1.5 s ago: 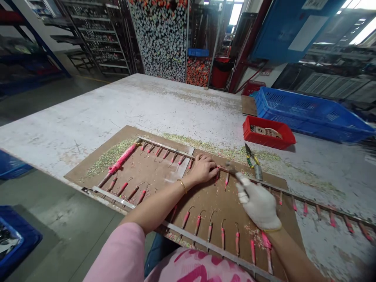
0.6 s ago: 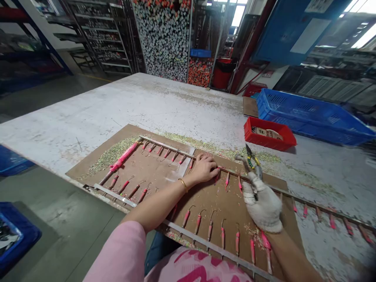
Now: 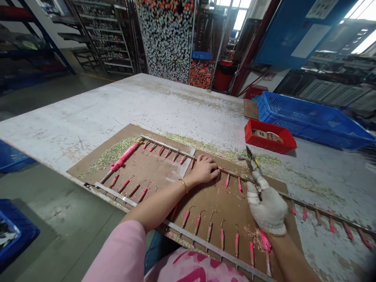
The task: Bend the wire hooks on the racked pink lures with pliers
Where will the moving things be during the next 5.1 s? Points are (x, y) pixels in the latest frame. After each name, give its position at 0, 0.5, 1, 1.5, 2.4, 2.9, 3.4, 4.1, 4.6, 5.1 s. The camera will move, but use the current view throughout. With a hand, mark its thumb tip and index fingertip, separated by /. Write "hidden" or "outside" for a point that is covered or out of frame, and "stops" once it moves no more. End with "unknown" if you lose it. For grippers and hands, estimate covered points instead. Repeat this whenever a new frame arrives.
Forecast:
bent metal hand tool: (250, 168) (234, 178) (246, 167) (233, 176) (243, 169) (237, 178) (241, 169) (230, 176) (240, 168) (229, 175)
right hand: (247, 184)/(248, 173) (242, 187)/(236, 176) (245, 184)/(245, 173) (242, 185)/(237, 175) (244, 185)/(242, 173) (243, 185)/(239, 173) (244, 184)/(241, 172) (240, 185)/(235, 172) (243, 182)/(241, 170) (239, 183)/(234, 172)

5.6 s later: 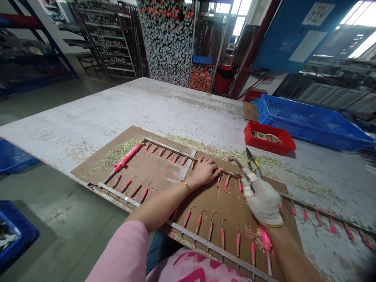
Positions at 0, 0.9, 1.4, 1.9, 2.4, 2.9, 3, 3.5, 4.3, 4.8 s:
bent metal hand tool: (241, 168) (233, 179) (244, 168) (238, 181) (239, 172) (240, 177) (248, 167) (234, 179) (243, 168) (242, 171)
right hand: (243, 181)/(242, 170) (241, 184)/(235, 173) (245, 183)/(242, 172) (244, 184)/(241, 174) (244, 184)/(239, 174) (245, 184)/(241, 173) (246, 183)/(244, 172) (244, 185)/(238, 175) (245, 183)/(242, 171) (247, 182)/(247, 172)

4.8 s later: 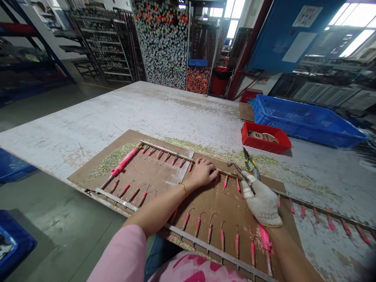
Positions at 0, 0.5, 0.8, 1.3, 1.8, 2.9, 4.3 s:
left hand: (218, 171)/(214, 174) (217, 173)/(220, 173) (218, 172)/(218, 173) (217, 167)/(213, 176) (223, 178)/(215, 175) (213, 174)/(213, 172) (215, 169)/(213, 171)
right hand: (245, 181)/(245, 171) (244, 183)/(242, 174) (243, 183)/(241, 174) (242, 184)/(240, 175) (240, 186)/(237, 177) (241, 186)/(243, 179) unknown

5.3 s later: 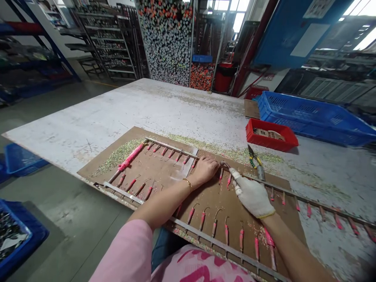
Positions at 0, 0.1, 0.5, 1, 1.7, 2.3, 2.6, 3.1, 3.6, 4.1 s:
bent metal hand tool: (231, 172) (245, 161) (253, 155) (233, 172) (235, 175) (236, 171) (233, 172) (252, 158) (230, 171) (245, 159)
right hand: (241, 182)/(235, 171) (247, 178)/(246, 166) (250, 177)/(253, 164) (242, 181)/(236, 170) (242, 184)/(233, 171) (242, 179)/(240, 169) (242, 181)/(240, 171) (250, 178)/(251, 165) (241, 180)/(238, 168) (244, 175)/(243, 164)

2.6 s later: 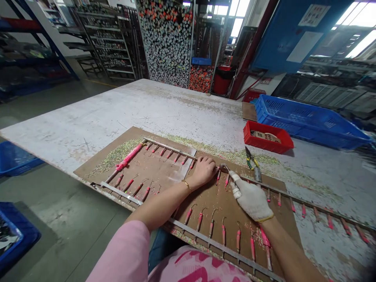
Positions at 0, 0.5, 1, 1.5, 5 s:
bent metal hand tool: (230, 173) (249, 159) (227, 172) (242, 160) hidden
right hand: (239, 181)/(237, 172) (247, 179)/(248, 166) (238, 181)/(235, 169) (242, 176)/(241, 165) unknown

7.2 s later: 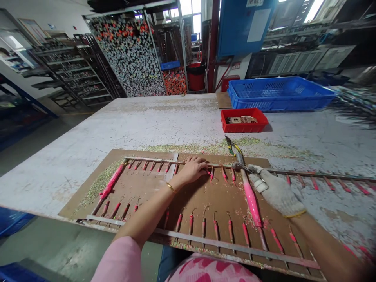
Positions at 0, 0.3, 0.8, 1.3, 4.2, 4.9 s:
bent metal hand tool: (246, 169) (235, 164) (222, 166) (228, 165) hidden (227, 169)
left hand: (206, 172)/(208, 170) (210, 167)/(209, 167) stops
right hand: (253, 175)/(249, 167) (242, 171)/(238, 162) (228, 174)/(224, 166) (236, 174)/(232, 164) unknown

